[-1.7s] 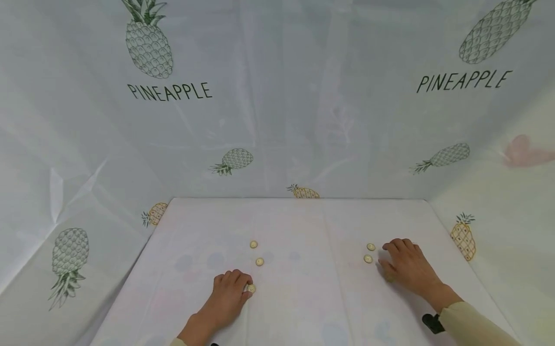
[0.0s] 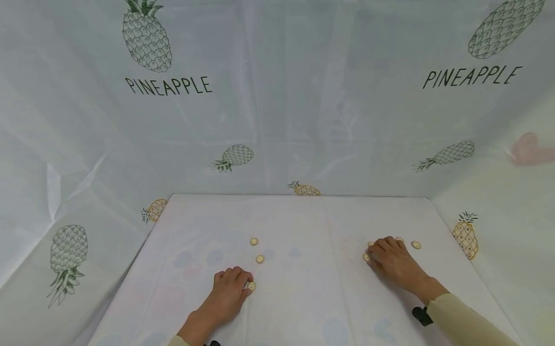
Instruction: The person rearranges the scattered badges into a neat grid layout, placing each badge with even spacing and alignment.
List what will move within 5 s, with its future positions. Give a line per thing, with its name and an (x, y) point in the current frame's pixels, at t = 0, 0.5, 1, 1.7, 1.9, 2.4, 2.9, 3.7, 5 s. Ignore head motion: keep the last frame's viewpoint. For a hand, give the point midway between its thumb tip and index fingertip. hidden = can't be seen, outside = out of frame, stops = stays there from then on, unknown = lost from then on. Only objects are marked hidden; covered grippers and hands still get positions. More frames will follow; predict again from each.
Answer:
small round gold badge: (366, 257) (365, 257) (365, 257) (364, 257) (364, 256) (364, 253) (358, 244) (329, 222) (322, 222)
right hand: (374, 261) (372, 261) (371, 260) (370, 261) (371, 261) (372, 256) (366, 244) (336, 224) (329, 226)

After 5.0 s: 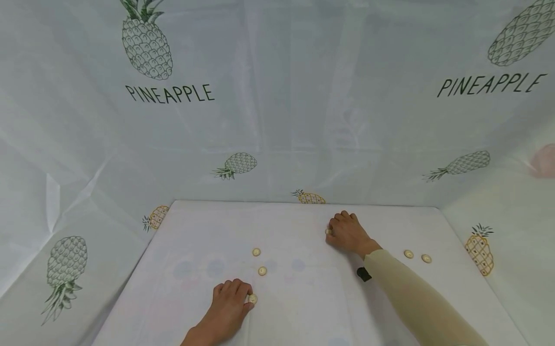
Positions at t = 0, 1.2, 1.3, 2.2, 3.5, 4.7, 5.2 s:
right hand: (335, 236) (342, 233) (349, 234) (388, 258) stops

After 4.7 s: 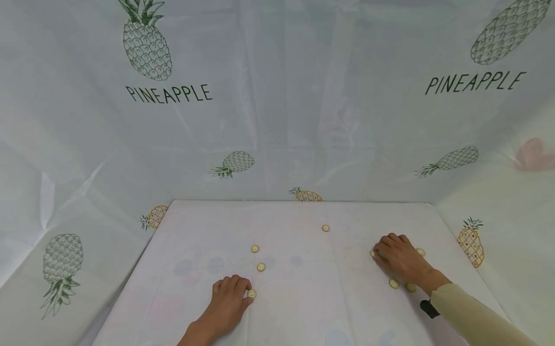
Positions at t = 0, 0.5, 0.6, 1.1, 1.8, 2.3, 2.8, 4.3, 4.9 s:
small round gold badge: (373, 253) (371, 251) (372, 249) (364, 246) (343, 238) (322, 228) (311, 228) stops
right hand: (381, 258) (380, 254) (380, 253) (373, 251) (351, 240) (329, 230) (317, 229) stops

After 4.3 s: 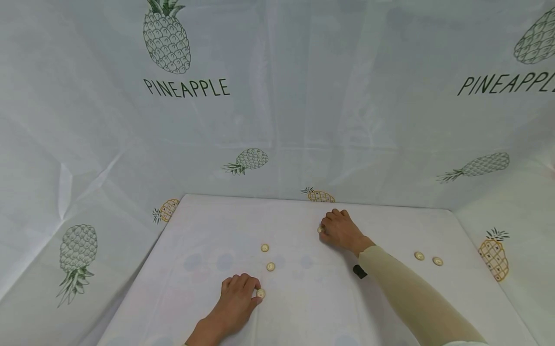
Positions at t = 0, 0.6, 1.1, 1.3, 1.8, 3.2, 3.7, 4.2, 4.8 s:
right hand: (326, 232) (329, 233) (351, 238) (364, 242) (401, 264) (414, 294) (415, 294) (411, 292) (413, 288)

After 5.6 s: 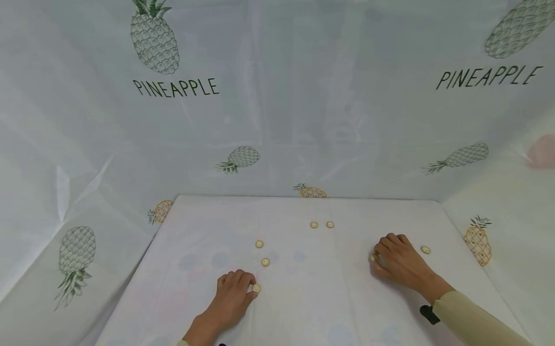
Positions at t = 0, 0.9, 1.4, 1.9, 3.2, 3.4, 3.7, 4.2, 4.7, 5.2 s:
small round gold badge: (374, 258) (330, 227) (308, 222) (297, 222) stops
right hand: (382, 259) (336, 231) (314, 225) (303, 226) (299, 226) (300, 226) (300, 226) (310, 217) (335, 220) (369, 229)

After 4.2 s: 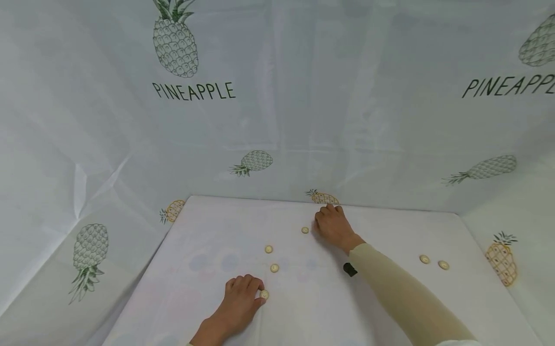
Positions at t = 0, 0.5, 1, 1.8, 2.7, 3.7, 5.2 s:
right hand: (321, 223) (348, 228) (384, 240) (434, 286) (441, 305) (434, 306) (432, 301)

